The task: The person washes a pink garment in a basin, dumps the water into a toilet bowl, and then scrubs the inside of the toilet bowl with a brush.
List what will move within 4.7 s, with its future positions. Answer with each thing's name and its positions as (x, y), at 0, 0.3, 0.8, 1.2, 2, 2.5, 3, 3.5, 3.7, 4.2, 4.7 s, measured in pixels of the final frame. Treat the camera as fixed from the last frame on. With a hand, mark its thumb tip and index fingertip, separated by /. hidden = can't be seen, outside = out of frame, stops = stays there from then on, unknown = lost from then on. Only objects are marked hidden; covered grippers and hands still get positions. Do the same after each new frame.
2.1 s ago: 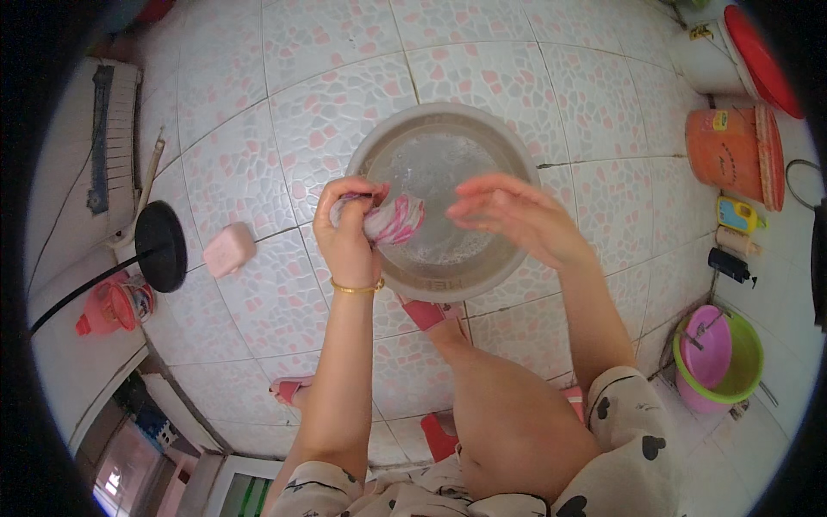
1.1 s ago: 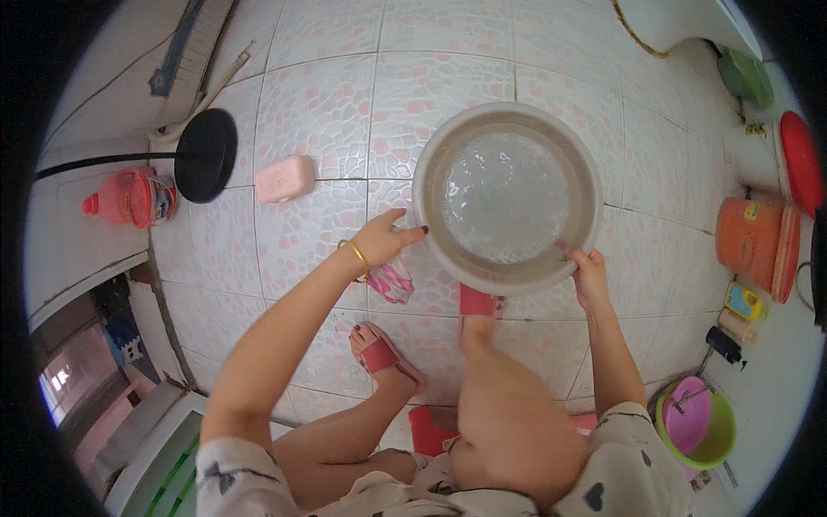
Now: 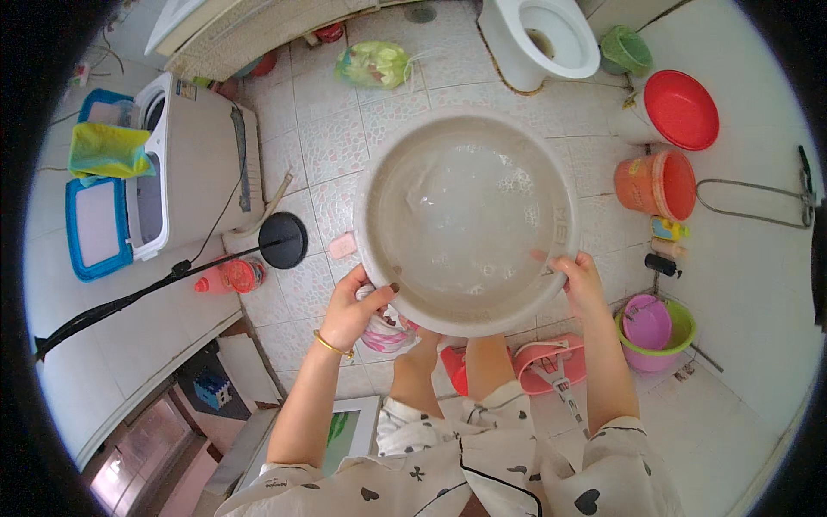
gray plastic basin: (467, 222) (524, 208) (612, 141) (613, 112) (603, 81) (592, 43) (588, 30) (610, 70) (611, 86) (624, 112) (614, 142)
pink patterned garment: (385, 331) (435, 321) (549, 223) (565, 175) (575, 142) (577, 103) (591, 98) (575, 124) (583, 99) (689, 108) (621, 135)
left hand: (392, 288)/(393, 272) (442, 272)/(442, 252) (547, 184)/(541, 173) (561, 141)/(557, 135) (550, 104)/(555, 121) (551, 80)/(565, 87) (567, 83)/(583, 84) (567, 94)/(554, 101) (578, 89)/(563, 77) (684, 102)/(661, 69) (629, 145)/(611, 119)
right hand: (552, 259)/(542, 251) (588, 256)/(577, 252) (654, 198)/(651, 196) (658, 159)/(655, 156) (648, 85)/(648, 94) (607, 8)/(617, 23) outside (655, 82)/(655, 92) (657, 117)/(651, 121) (655, 162)/(649, 159) (646, 191)/(639, 189)

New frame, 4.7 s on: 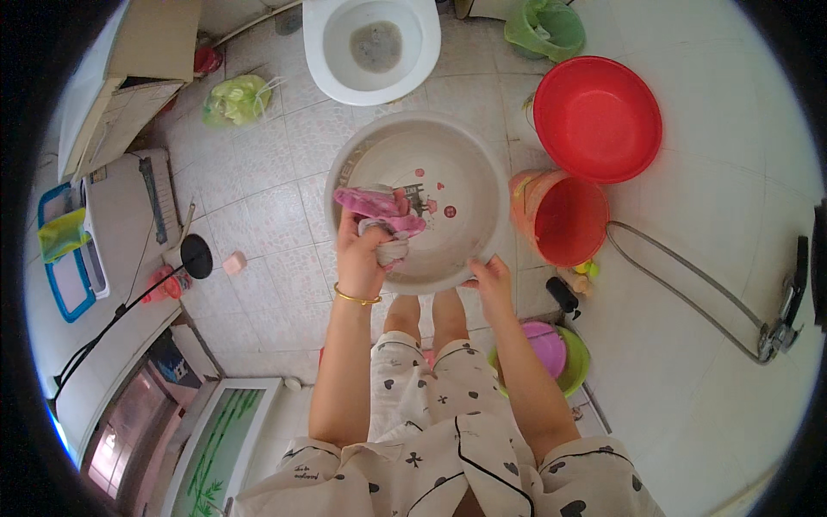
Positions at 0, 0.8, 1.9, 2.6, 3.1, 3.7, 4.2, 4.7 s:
gray plastic basin: (417, 203) (439, 213) (416, 221) (417, 222) (416, 218) (413, 211) (396, 200) (398, 206)
pink patterned garment: (382, 220) (426, 214) (413, 219) (411, 220) (410, 218) (403, 217) (393, 207) (398, 220)
red water ladle: hidden (555, 219) (528, 195) (529, 187) (556, 190) (572, 240) (483, 219) (426, 205)
left hand: (387, 236)/(379, 194) (399, 271)/(397, 251) (406, 282)/(393, 265) (408, 280)/(398, 265) (407, 276)/(395, 261) (395, 255)/(391, 251) (379, 238)/(375, 235) (374, 212)/(372, 204)
right hand: (472, 261)/(469, 254) (505, 262)/(504, 257) (529, 221)/(537, 223) (513, 214)/(518, 211) (531, 225)/(537, 222) (552, 286)/(559, 277) (498, 260)/(500, 245) (463, 229)/(460, 215)

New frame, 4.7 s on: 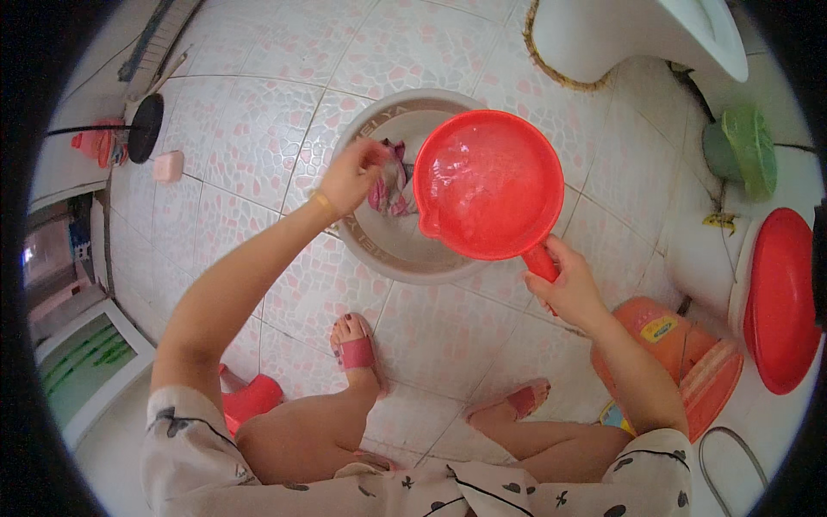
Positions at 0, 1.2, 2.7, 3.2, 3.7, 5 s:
pink patterned garment: (390, 185) (390, 185) (390, 185) (390, 185) (432, 175) (428, 206)
red water ladle: (488, 186) (473, 168) (415, 130) (397, 138) (738, 278) hidden
left hand: (380, 168)/(383, 155) (408, 141)/(444, 147) (367, 181)/(345, 88) (370, 188)/(375, 159) (407, 214)/(407, 172) (415, 202)/(424, 190)
right hand: (529, 276)/(533, 247) (525, 253)/(527, 231) (435, 153)/(438, 125) (498, 183)/(508, 153) (719, 391)/(722, 366) (439, 206)/(445, 198)

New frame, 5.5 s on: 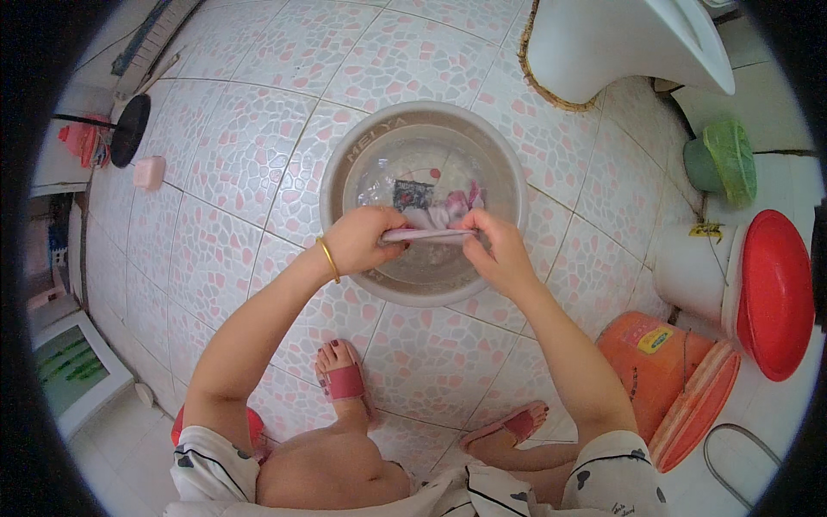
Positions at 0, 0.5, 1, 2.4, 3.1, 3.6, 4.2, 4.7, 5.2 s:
pink patterned garment: (435, 221) (423, 220) (415, 206) (415, 183) (416, 201) (405, 217) (421, 198) (429, 193) (447, 213)
left hand: (401, 244)/(402, 231) (398, 227)/(394, 221) (386, 202)/(367, 159) (398, 145)/(430, 162) (398, 204)/(377, 189) (384, 194)/(376, 179) (384, 170)/(424, 177) (400, 141)/(427, 164) (418, 190)/(419, 196)
right hand: (463, 237)/(467, 226) (463, 258)/(469, 237) (443, 201)/(453, 160) (386, 210)/(422, 168) (445, 190)/(445, 181) (428, 242)/(414, 193) (427, 203)/(440, 153) (399, 185)/(434, 169) (459, 184)/(454, 184)

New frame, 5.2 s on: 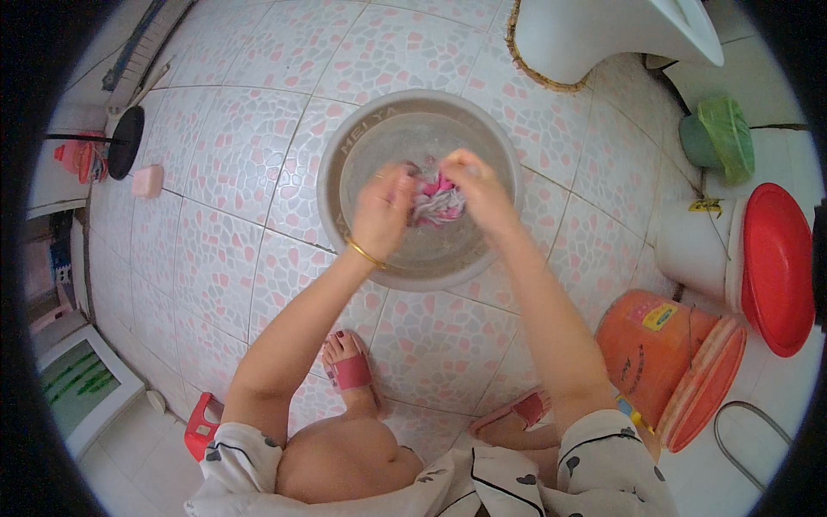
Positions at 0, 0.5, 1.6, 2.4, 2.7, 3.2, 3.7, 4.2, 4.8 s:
pink patterned garment: (435, 196) (398, 191) (403, 198) (426, 185) (408, 178) (398, 187) (412, 213) (415, 199) (416, 183)
left hand: (408, 177)/(410, 183) (370, 156)/(382, 139) (373, 190)/(363, 160) (386, 167)/(419, 163) (384, 136)/(418, 155) (418, 162)/(422, 185) (404, 212)/(403, 206) (367, 193)/(358, 150) (392, 191)/(392, 157)
right hand: (448, 168)/(443, 169) (456, 228)/(455, 199) (413, 217)/(409, 177) (435, 177)/(440, 141) (385, 189)/(421, 152) (427, 164)/(429, 168) (442, 256)/(431, 219) (450, 179)/(444, 143) (406, 183)/(411, 149)

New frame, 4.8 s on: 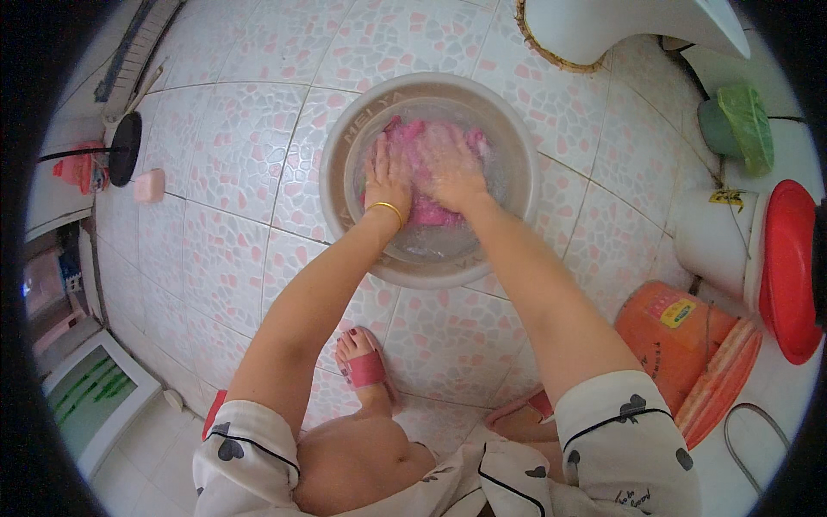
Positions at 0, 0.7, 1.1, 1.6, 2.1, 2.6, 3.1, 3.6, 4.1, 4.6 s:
pink patterned garment: (428, 172) (394, 174) (412, 173) (423, 175) (427, 172) (418, 165) (411, 159) (436, 169) (426, 174) (421, 153)
left hand: (403, 181)/(402, 146) (380, 152)/(406, 156) (380, 136)/(425, 133) (402, 145)/(447, 158) (370, 105)/(411, 95) (484, 178)/(484, 193) (405, 160)/(410, 126) (415, 201)/(415, 161) (402, 175)/(411, 152) (335, 149)/(339, 123)
right hand: (418, 173)/(421, 137) (393, 171)/(391, 162) (443, 126)/(442, 119) (417, 144)/(431, 148) (487, 132)/(469, 129) (426, 128)/(416, 139) (449, 131)/(420, 146) (468, 160)/(470, 134) (475, 209)/(462, 174) (506, 178)/(512, 162)

